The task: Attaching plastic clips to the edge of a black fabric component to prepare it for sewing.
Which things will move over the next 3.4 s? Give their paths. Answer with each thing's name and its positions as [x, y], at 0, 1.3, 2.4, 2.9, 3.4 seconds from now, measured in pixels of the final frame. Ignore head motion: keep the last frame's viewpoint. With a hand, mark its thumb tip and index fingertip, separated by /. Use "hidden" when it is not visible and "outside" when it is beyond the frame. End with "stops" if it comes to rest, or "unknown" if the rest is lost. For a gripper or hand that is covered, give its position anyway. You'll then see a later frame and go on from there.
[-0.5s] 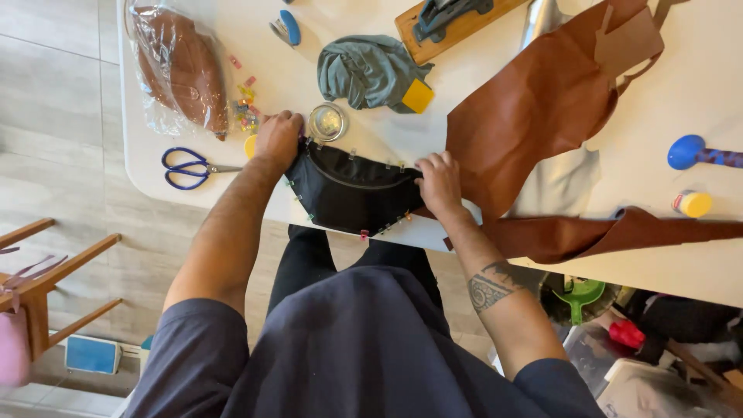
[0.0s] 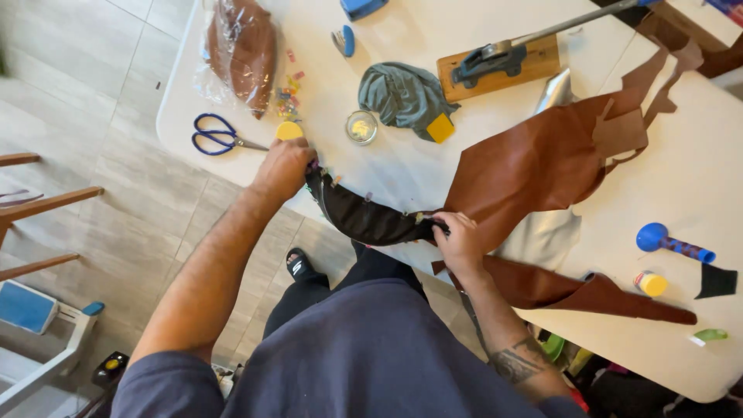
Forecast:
black fabric piece edged with colorful clips: [367, 217] [34, 380] outside stops
left hand: [306, 168]/[309, 163] outside outside outside outside
right hand: [433, 224]/[432, 217] [70, 281]/[65, 286] outside unknown

